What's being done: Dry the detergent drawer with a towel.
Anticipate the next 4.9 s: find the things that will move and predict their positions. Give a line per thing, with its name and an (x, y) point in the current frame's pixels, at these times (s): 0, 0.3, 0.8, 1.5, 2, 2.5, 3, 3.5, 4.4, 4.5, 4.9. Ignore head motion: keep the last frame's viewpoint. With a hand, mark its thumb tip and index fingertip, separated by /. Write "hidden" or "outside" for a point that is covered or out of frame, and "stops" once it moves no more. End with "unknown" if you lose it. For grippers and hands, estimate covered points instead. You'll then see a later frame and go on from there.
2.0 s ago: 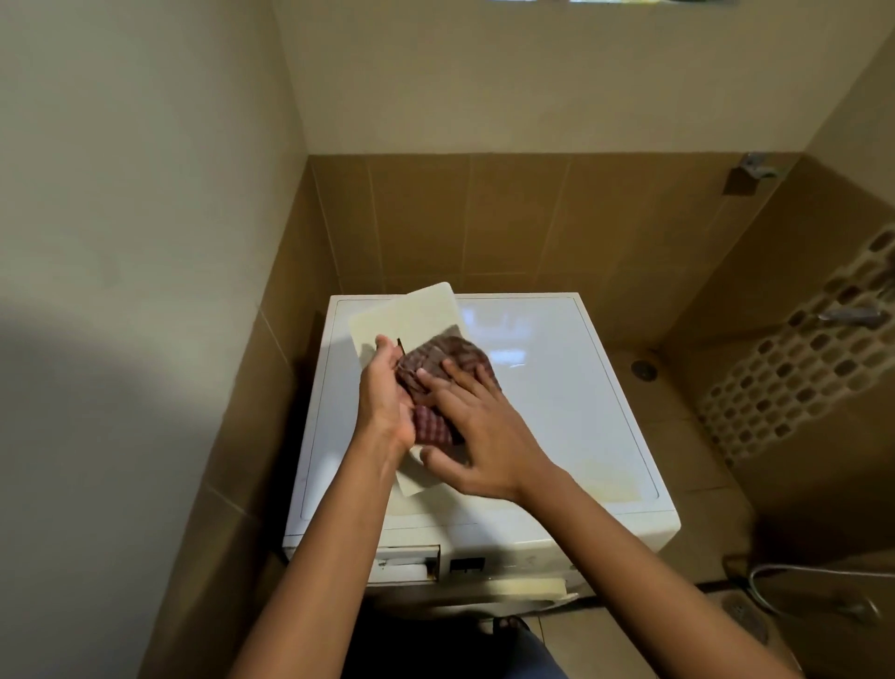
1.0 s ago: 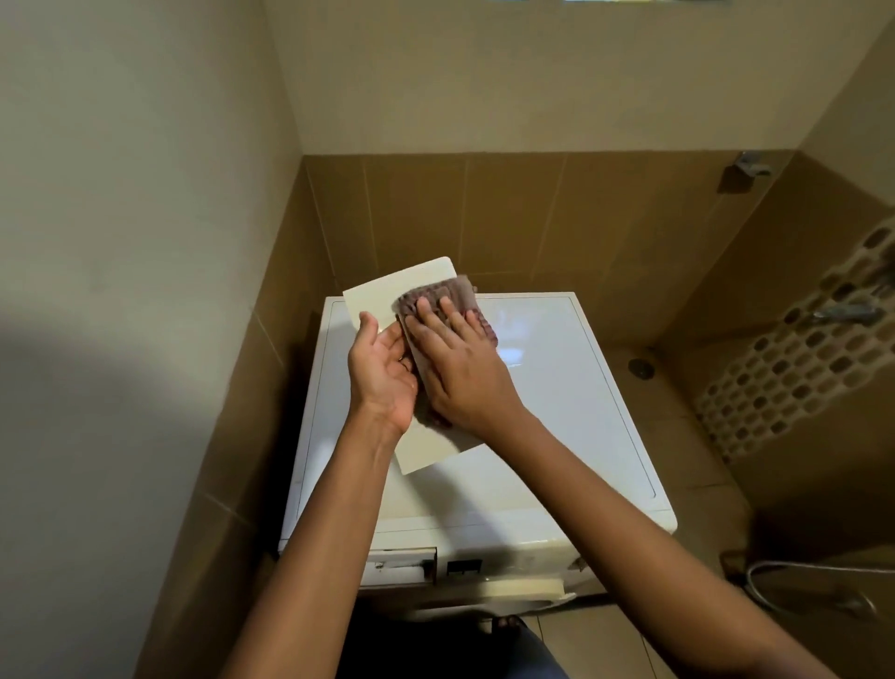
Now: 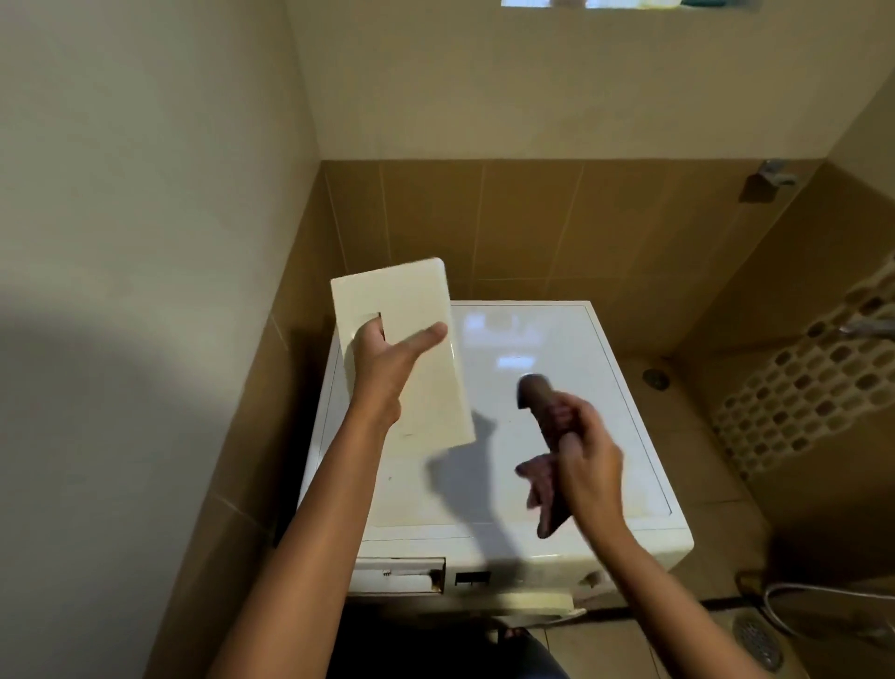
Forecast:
white detergent drawer: (404, 361) (406, 376) (430, 377) (457, 398) (469, 409) (486, 420) (494, 428) (473, 417) (408, 399) (408, 405) (414, 412)
red checkered towel: (547, 451) (520, 374) (515, 362) (533, 384) (526, 383) (511, 370) (477, 345) (502, 363) (515, 401) (514, 407) (518, 410)
left hand: (443, 318)/(411, 312) (487, 413)/(428, 347) (448, 440)/(468, 379) (445, 430)/(514, 401) (450, 440)/(527, 412) (461, 447)/(538, 422) (462, 459)/(540, 433) (447, 459)/(522, 429) (417, 454)/(453, 386) (419, 459)/(451, 392) (435, 471)/(453, 394)
right hand: (559, 450)/(539, 398) (522, 395)/(503, 336) (513, 353)/(474, 312) (500, 354)/(484, 353) (504, 353)/(502, 334) (483, 359)/(472, 357) (454, 354)/(448, 352) (474, 330)/(460, 328) (520, 378)/(517, 355) (522, 383)/(518, 360) (526, 372)/(524, 354)

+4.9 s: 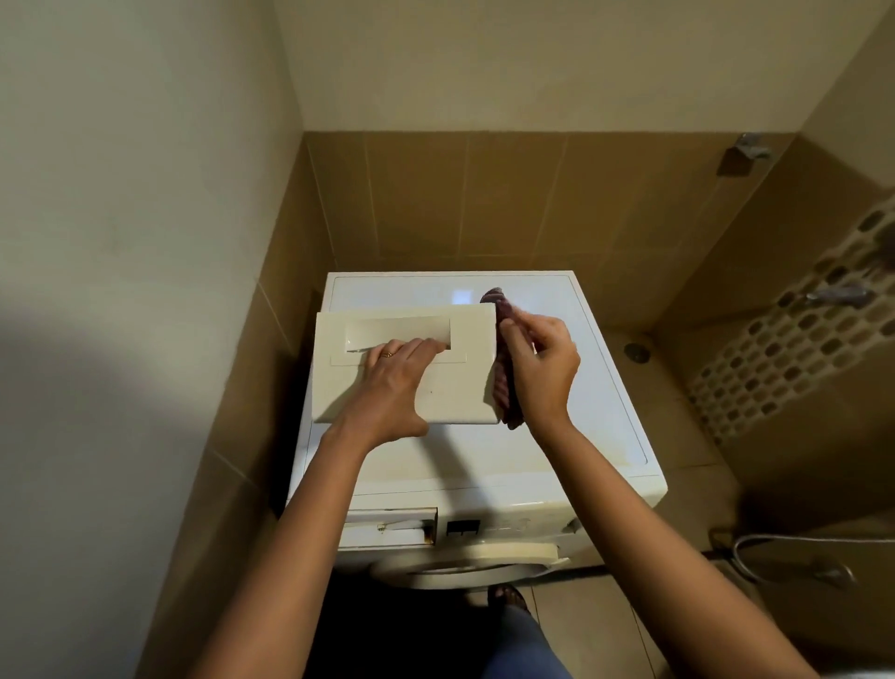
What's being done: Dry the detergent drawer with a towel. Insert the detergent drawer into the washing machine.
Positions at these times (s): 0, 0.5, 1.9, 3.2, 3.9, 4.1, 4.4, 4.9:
white detergent drawer: (406, 364) (396, 345) (402, 374) (374, 675) (361, 632) (360, 620) stops
red checkered towel: (505, 360) (488, 333) (508, 438) (503, 427) stops
left hand: (427, 419)/(443, 346) (419, 395)/(436, 325) (371, 375)/(359, 361) outside (343, 674)/(334, 674) (345, 664)/(338, 669) (346, 665)/(342, 663) (347, 664)/(340, 661)
right hand: (512, 322)/(510, 305) (487, 315)/(481, 293) (495, 417)/(494, 413) (488, 514)/(476, 480) (457, 502)/(446, 498) (459, 503)/(446, 492) stops

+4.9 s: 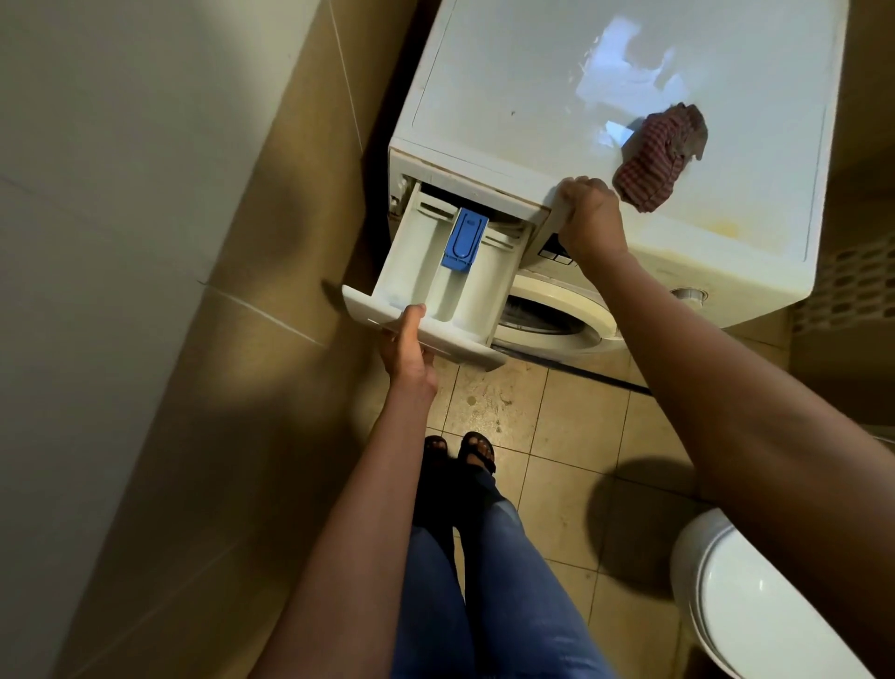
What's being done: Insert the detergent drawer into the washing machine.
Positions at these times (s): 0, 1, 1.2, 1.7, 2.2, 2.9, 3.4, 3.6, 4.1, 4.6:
white detergent drawer: (443, 276) (437, 273) (438, 269) (446, 259) (447, 251) (468, 211) stops
left hand: (426, 302)/(408, 312) (419, 303)/(406, 313) (419, 297)/(406, 307) (433, 269)/(416, 284) (434, 249)/(415, 268) (459, 159)/(462, 189) (459, 185)/(457, 192) (462, 183)/(455, 197) (460, 179)/(460, 198) (488, 185)/(464, 205)
right hand: (572, 219)/(562, 201) (570, 226)/(562, 197) (568, 225)/(562, 195) (568, 226)/(564, 195) (568, 232)/(563, 194) (561, 237)/(567, 185) (569, 232)/(567, 187) stops

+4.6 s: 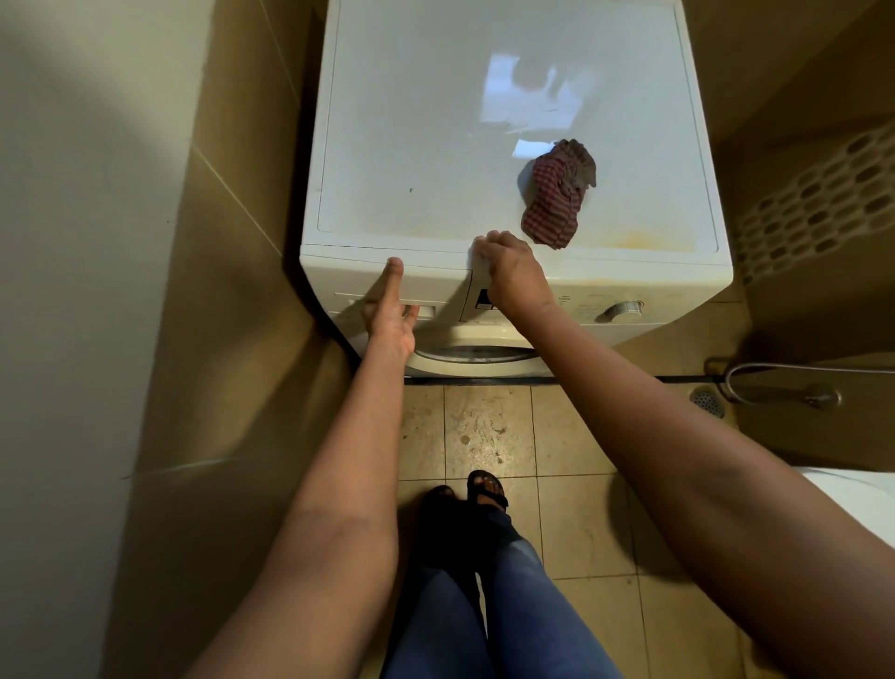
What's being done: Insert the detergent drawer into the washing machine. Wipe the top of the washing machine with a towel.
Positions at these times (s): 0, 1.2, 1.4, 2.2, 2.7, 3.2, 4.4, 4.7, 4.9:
white detergent drawer: (390, 293) (379, 347) (379, 347) (387, 306) (386, 295) (394, 282) stops
red checkered towel: (558, 193) (558, 193) (558, 193) (558, 193) (558, 193) (558, 193) (582, 152) (578, 128) (578, 125)
left hand: (405, 264)/(390, 283) (365, 384)/(374, 378) (363, 387)/(374, 378) (392, 306)/(387, 308) (394, 271)/(393, 282) (428, 287)/(420, 299) (583, 137)/(588, 124) (591, 61)/(604, 78) (586, 41)/(574, 75)
right hand: (497, 287)/(477, 254) (500, 282)/(481, 252) (499, 283)/(484, 250) (498, 292)/(483, 249) (495, 292)/(481, 248) (503, 272)/(488, 239) (612, 94)/(617, 137) (604, 116)/(616, 52) (647, 46)/(630, 43)

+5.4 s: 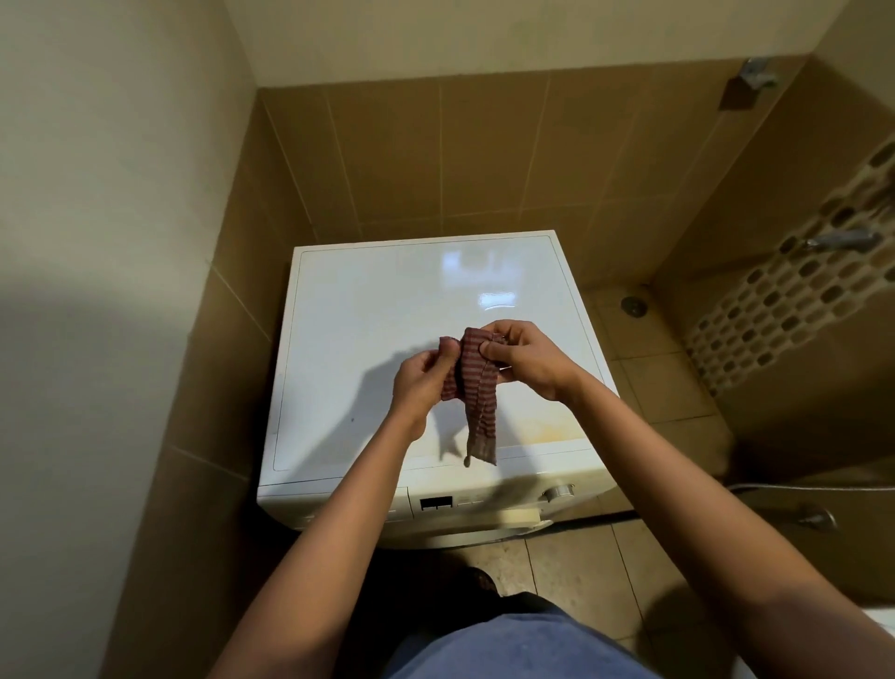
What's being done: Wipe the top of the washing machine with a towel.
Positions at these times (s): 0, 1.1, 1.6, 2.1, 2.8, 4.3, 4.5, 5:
red checkered towel: (475, 385) (471, 380) (478, 411) (467, 381) (464, 357) (468, 438) (466, 442) (465, 446)
left hand: (457, 341)/(463, 359) (467, 359)/(459, 323) (466, 386)/(461, 380) (460, 355)/(448, 365) (455, 320)/(464, 323) (438, 481)/(440, 448) (441, 462)/(427, 462) (428, 432)/(422, 433)
right hand: (484, 349)/(474, 350) (495, 351)/(481, 344) (501, 378)/(485, 369) (493, 343)/(494, 334) (493, 296)/(494, 305) (514, 437)/(500, 431) (540, 430)/(518, 437) (505, 429)/(511, 423)

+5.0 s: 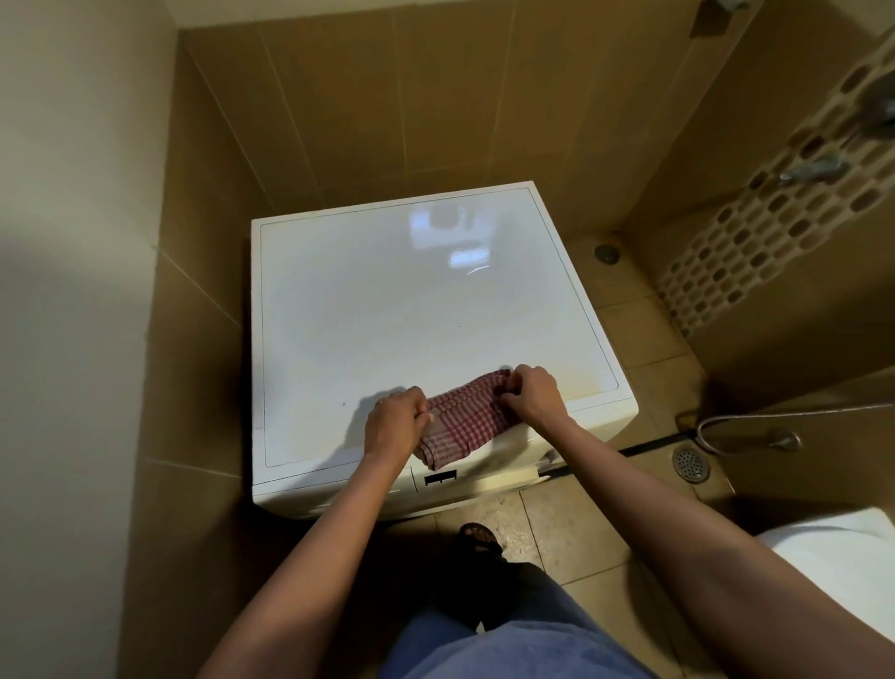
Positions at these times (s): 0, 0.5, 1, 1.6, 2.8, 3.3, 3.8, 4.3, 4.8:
red checkered towel: (464, 419) (468, 414) (432, 416) (428, 436) outside hidden hidden hidden hidden
left hand: (427, 410)/(421, 412) (438, 428)/(439, 414) (415, 382)/(416, 409) (415, 413)/(404, 405) outside outside outside unknown
right hand: (505, 398)/(510, 391) (495, 393)/(514, 390) (413, 437)/(418, 414) (440, 424)/(448, 419) outside unknown

